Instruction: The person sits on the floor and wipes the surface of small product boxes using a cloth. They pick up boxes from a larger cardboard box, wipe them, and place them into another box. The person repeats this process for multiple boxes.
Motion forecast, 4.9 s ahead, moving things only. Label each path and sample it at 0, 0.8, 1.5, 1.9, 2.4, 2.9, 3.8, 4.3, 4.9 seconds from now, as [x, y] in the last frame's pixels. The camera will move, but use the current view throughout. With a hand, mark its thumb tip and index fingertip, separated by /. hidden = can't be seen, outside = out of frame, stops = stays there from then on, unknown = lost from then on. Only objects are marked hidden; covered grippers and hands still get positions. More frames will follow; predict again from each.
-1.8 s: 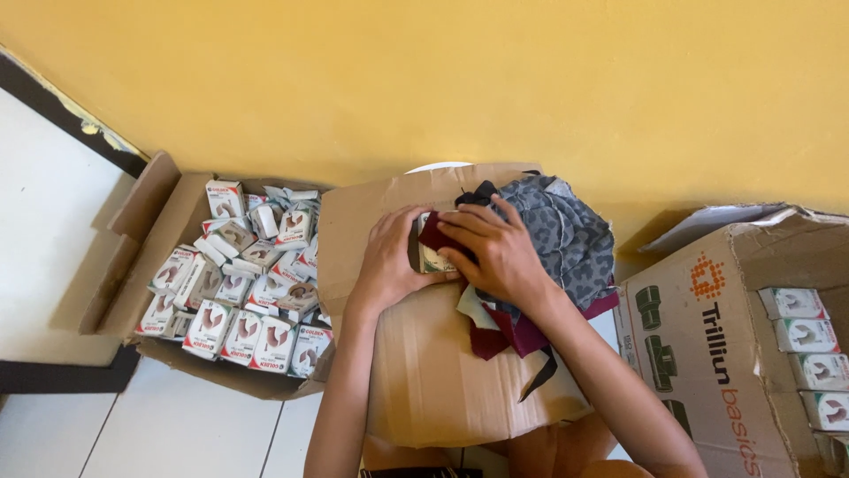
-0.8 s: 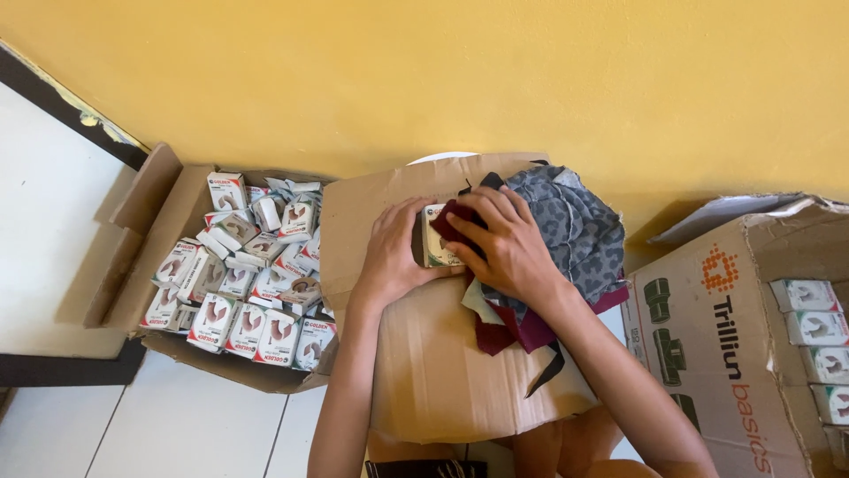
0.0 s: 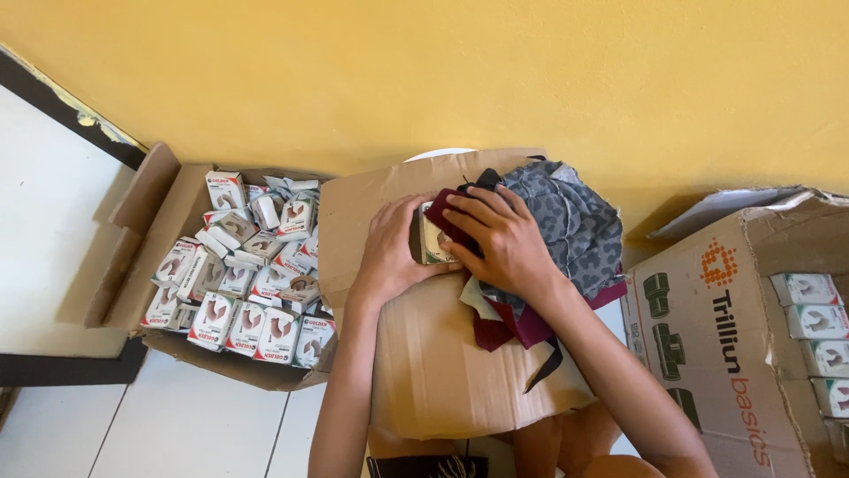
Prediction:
right hand: [443, 245]/[449, 218] [441, 262]/[446, 233] [437, 266]/[442, 233] [438, 269]/[440, 238] [442, 273]/[436, 244] [447, 272]/[451, 265] [444, 249]/[445, 215] [436, 242]/[444, 193] [435, 228]/[433, 216]

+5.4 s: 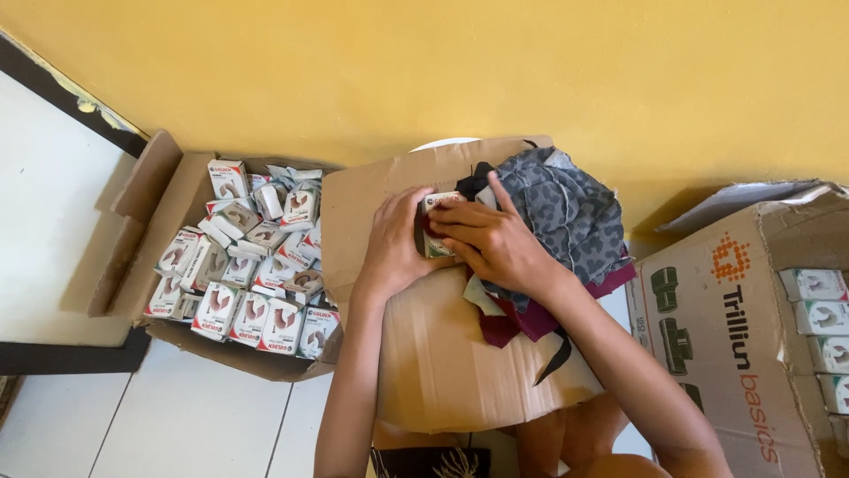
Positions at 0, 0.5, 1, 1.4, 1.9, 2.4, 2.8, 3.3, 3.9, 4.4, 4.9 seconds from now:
right hand: [440, 239]/[435, 233] [446, 237]/[448, 241] [442, 250]/[436, 233] [470, 237]/[451, 245] [466, 235]/[446, 235] [470, 242]/[454, 252] [462, 243]/[444, 248] [465, 236]/[443, 225] [471, 221]/[463, 205] [475, 231]/[469, 236] [474, 232]/[463, 238]

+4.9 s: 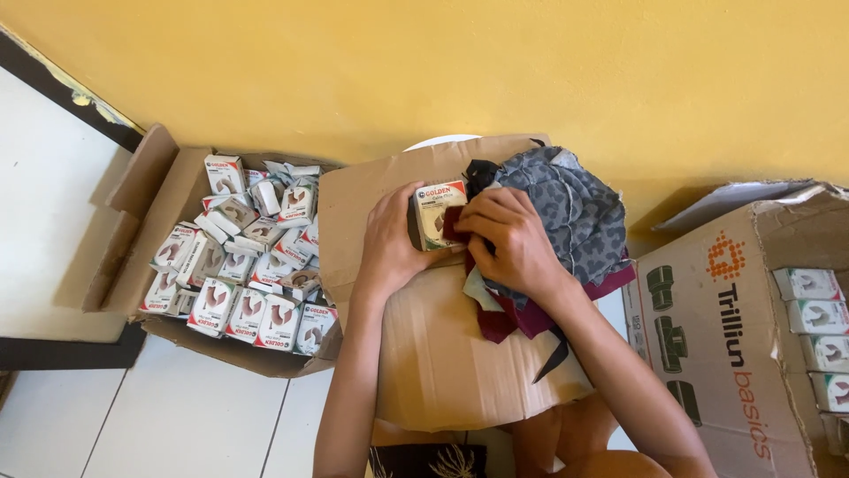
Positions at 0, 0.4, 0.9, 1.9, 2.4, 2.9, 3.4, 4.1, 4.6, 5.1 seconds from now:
grey leopard-print and maroon rag cloth: [547, 239] [547, 239] [546, 238] [548, 239] [547, 239] [546, 236] [547, 241] [542, 245] [534, 261] [538, 276]
small white Golden product box: [440, 216] [441, 215] [440, 216] [450, 227] [451, 226] [449, 224] [446, 228] [447, 227] [448, 228] [453, 229]
left hand: [457, 256]/[424, 182] [456, 256]/[424, 184] [454, 254]/[423, 182] [461, 267]/[438, 186] [467, 271]/[437, 191] [461, 270]/[435, 191] [461, 268]/[436, 193] [460, 266]/[436, 196] [464, 267]/[433, 198] [474, 268]/[436, 199]
right hand: [474, 228]/[463, 235] [478, 229]/[468, 238] [472, 253]/[457, 239] [465, 247]/[456, 241] [476, 200]/[493, 204] [458, 241]/[438, 228] [460, 236]/[442, 230] [467, 233]/[441, 233] [469, 236]/[443, 245] [477, 314]/[468, 268]

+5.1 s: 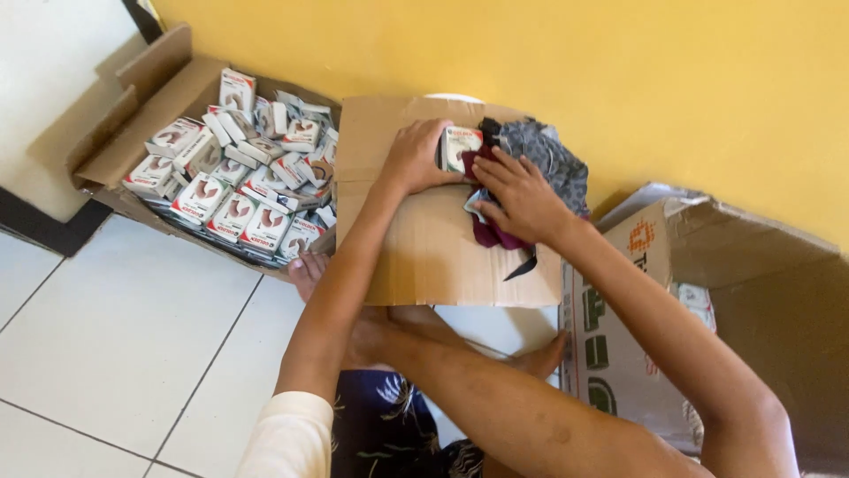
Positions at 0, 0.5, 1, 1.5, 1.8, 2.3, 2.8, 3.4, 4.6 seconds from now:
grey leopard-print and maroon rag cloth: [527, 181] [526, 184] [533, 179] [532, 171] stops
left hand: [472, 183]/[452, 126] [470, 183]/[452, 129] [472, 179]/[455, 125] [467, 181]/[452, 121] [467, 179]/[453, 117] [451, 179]/[448, 120] [455, 176]/[450, 119] [453, 175]/[449, 115] [463, 176]/[448, 115]
right hand: [475, 205]/[473, 171] [467, 176]/[467, 151] [471, 153]/[472, 158] [470, 157]/[468, 145] [470, 159]/[468, 154] [454, 166]/[454, 143] [456, 144]/[455, 131] [454, 153]/[447, 146] [468, 140]/[460, 147]

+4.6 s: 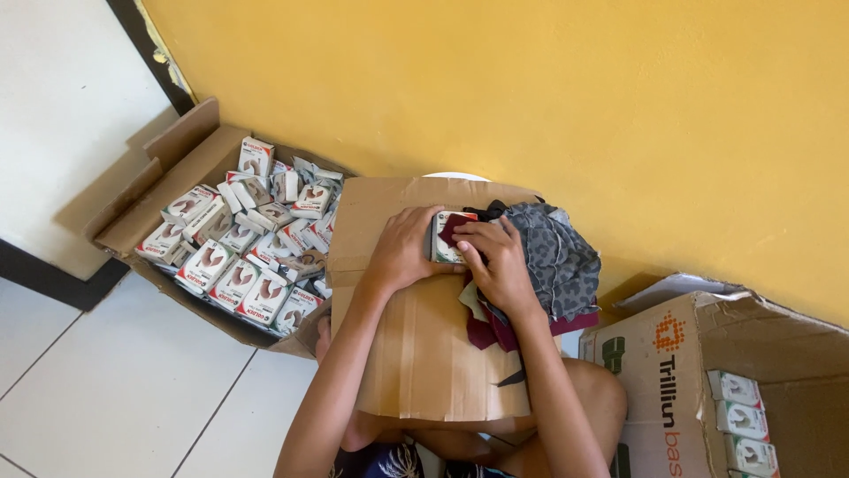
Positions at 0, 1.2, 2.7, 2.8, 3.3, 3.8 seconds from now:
right hand: [461, 241]/[454, 245] [450, 259]/[442, 258] [442, 265]/[440, 248] [446, 259]/[443, 239] [446, 255]/[448, 236] [460, 249]/[459, 263]

